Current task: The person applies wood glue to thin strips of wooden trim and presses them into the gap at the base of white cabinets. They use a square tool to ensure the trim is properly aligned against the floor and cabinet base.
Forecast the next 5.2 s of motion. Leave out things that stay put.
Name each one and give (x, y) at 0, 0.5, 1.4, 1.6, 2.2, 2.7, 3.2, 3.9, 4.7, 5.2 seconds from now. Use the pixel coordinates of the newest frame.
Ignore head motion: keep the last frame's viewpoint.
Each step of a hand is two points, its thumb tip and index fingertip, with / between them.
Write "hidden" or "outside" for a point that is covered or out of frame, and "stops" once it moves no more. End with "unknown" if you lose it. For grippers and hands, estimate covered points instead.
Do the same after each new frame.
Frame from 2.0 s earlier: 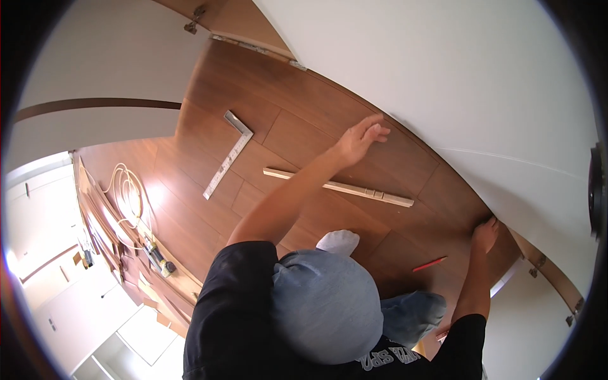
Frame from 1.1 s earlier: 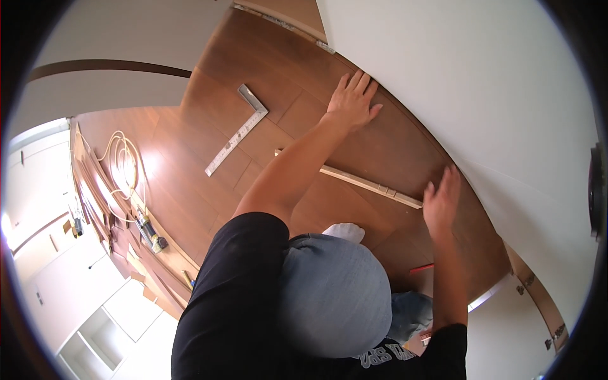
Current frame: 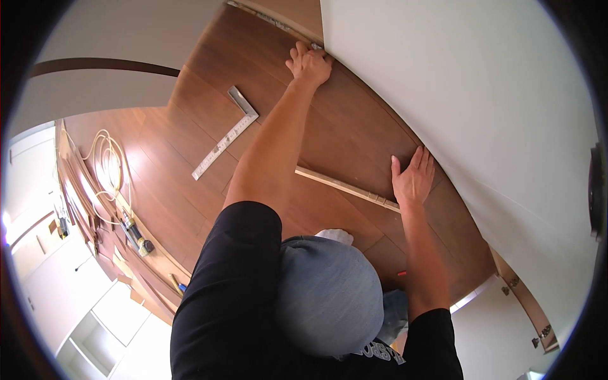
thin wooden trim strip: (338, 184) (338, 184) (338, 184) (338, 184) (339, 172) (323, 177) (218, 141) (250, 133) (332, 230) (326, 197)
yellow glue bottle: hidden hidden (391, 348) (391, 348) (391, 348) (391, 348) (391, 348) (448, 361) hidden outside
left hand: (330, 59)/(325, 56) (330, 63)/(324, 58) (336, 159)/(325, 159) (340, 173)/(345, 165) (333, 179)/(338, 173) (327, 189)/(331, 181) (219, 152)/(225, 151) (252, 183)/(263, 153) (304, 254)/(323, 248) (306, 241)/(317, 221)
right hand: (398, 158)/(423, 148) (397, 160)/(421, 150) (419, 283)/(418, 279) (422, 286)/(417, 283) (420, 281)/(415, 279) (429, 285)/(431, 281) (401, 332)/(412, 333) (451, 347)/(460, 336) outside outside/(507, 359)

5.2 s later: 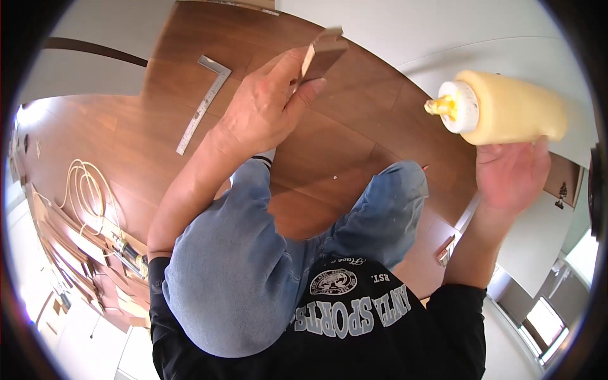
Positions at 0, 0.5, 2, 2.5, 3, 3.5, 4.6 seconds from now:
thin wooden trim strip: (313, 65) (339, 100) (341, 103) (322, 108) (305, 109) (297, 110) (319, 82)
yellow glue bottle: (503, 109) (536, 115) (491, 93) (496, 101) (528, 110) (530, 109) (497, 123)
left hand: (312, 81)/(316, 58) (328, 107)/(347, 82) (313, 95)/(347, 74) (313, 104)/(351, 79) (318, 107)/(344, 65) (328, 117)/(343, 75) (258, 117)/(261, 50)
right hand: (551, 152)/(531, 101) (570, 168)/(550, 92) (522, 126)/(493, 78) (498, 122)/(463, 80) (491, 123)/(462, 84) (485, 116)/(462, 85) (472, 119)/(465, 110)

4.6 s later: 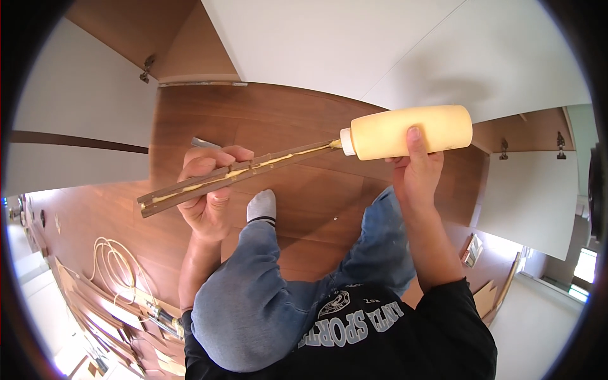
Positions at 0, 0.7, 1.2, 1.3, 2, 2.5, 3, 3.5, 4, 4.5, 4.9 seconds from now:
thin wooden trim strip: (249, 168) (258, 165) (268, 171) (273, 185) (240, 172) (227, 141) (216, 118) (205, 94) (205, 87) stops
yellow glue bottle: (407, 132) (432, 139) (432, 137) (422, 145) (447, 215) (450, 220) hidden hidden hidden hidden (236, 106)
left hand: (223, 200)/(211, 156) (188, 205)/(181, 154) (200, 203)/(193, 149) (204, 205)/(198, 156) (143, 185)/(141, 149) (213, 111)/(207, 90) (267, 130)/(275, 117) (233, 109)/(240, 97) (195, 100)/(194, 95) (202, 92)/(208, 84) (194, 89)/(201, 81)
right hand: (416, 127)/(410, 120) (433, 132)/(433, 129) (422, 134)/(427, 127) (411, 141)/(414, 131) (445, 210)/(434, 211) (440, 204)/(434, 209) (289, 135)/(287, 116) (243, 103)/(249, 93) (242, 97)/(248, 89) (243, 94)/(247, 85) (224, 69)/(220, 56)

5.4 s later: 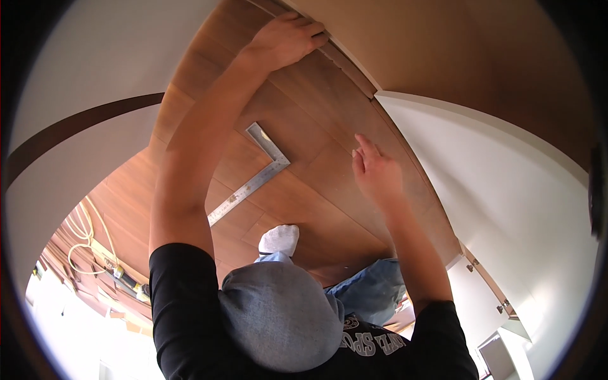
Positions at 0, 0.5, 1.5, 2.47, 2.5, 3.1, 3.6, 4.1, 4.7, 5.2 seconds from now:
thin wooden trim strip: (325, 46) (329, 49) (337, 52) (341, 57) (340, 57) (327, 50) (318, 46) (299, 27) stops
left hand: (305, 41)/(323, 34) (308, 45)/(326, 38) (320, 50)/(327, 41) (315, 54)/(330, 48) (314, 53)/(329, 47) (307, 55)/(328, 46) (299, 55)/(323, 44) (295, 52)/(320, 36) (281, 47)/(297, 30) (175, 170)/(168, 151)
right hand: (359, 151)/(362, 135) (360, 124)/(376, 102) (374, 117)/(379, 107) (380, 109)/(378, 109) (379, 109)/(378, 109) (380, 107)/(376, 107) (382, 112)/(376, 109) (369, 123)/(367, 113) (357, 151)/(355, 140) (351, 208)/(351, 200)

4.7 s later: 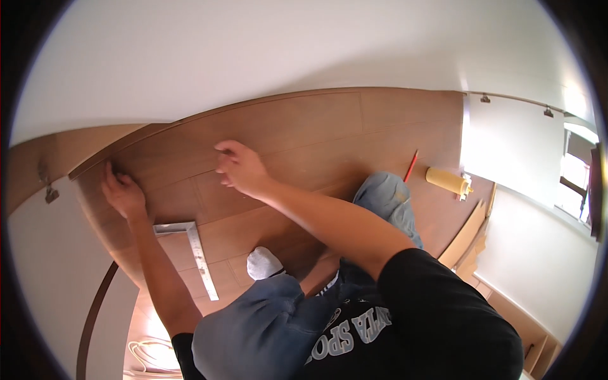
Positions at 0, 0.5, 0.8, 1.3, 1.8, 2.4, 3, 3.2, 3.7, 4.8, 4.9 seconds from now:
white cabinet door with dark strip: (62, 271) (62, 271) (62, 271) hidden hidden (88, 141) stops
left hand: (118, 174)/(109, 159) (162, 286)/(149, 281) outside unknown
right hand: (223, 158)/(220, 150) (293, 186)/(288, 179) (292, 179)/(287, 174) (294, 170)/(290, 166) (195, 216)/(178, 189) (161, 146)/(176, 131) (160, 140)/(175, 147) (156, 130)/(169, 139) (143, 122)/(155, 122) (216, 151)/(213, 150) (216, 150)/(214, 147)

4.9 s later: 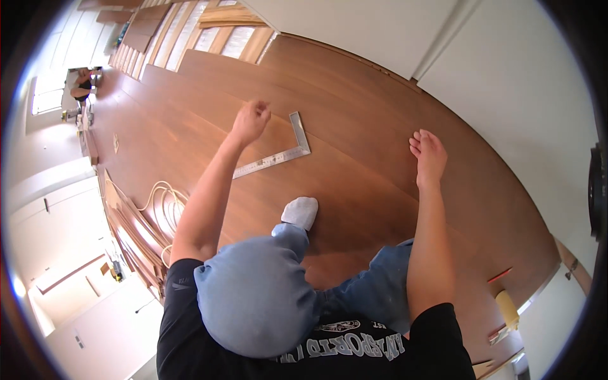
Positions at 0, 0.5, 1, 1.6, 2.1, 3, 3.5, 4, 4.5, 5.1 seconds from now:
thin wooden trim strip: (353, 57) (353, 57) (357, 58) (347, 96) (330, 86) (335, 122) (366, 67) (362, 60) (359, 56) (355, 59)
left hand: (268, 110)/(267, 105) (286, 41)/(285, 37) (285, 39)/(286, 38) (273, 57)/(273, 54) (284, 93)/(284, 88) (304, 115)/(315, 115) (343, 80)/(346, 78) (324, 72)/(319, 50) (324, 68)/(319, 48) (352, 81)/(356, 60)
right hand: (425, 133)/(420, 131) (435, 120)/(439, 116) (427, 101)/(433, 101) (419, 142)/(427, 140) (350, 111)/(360, 97) (404, 125)/(402, 115) (433, 122)/(428, 116) (438, 109)/(431, 111) (435, 100)/(436, 101) (427, 98)/(427, 99)

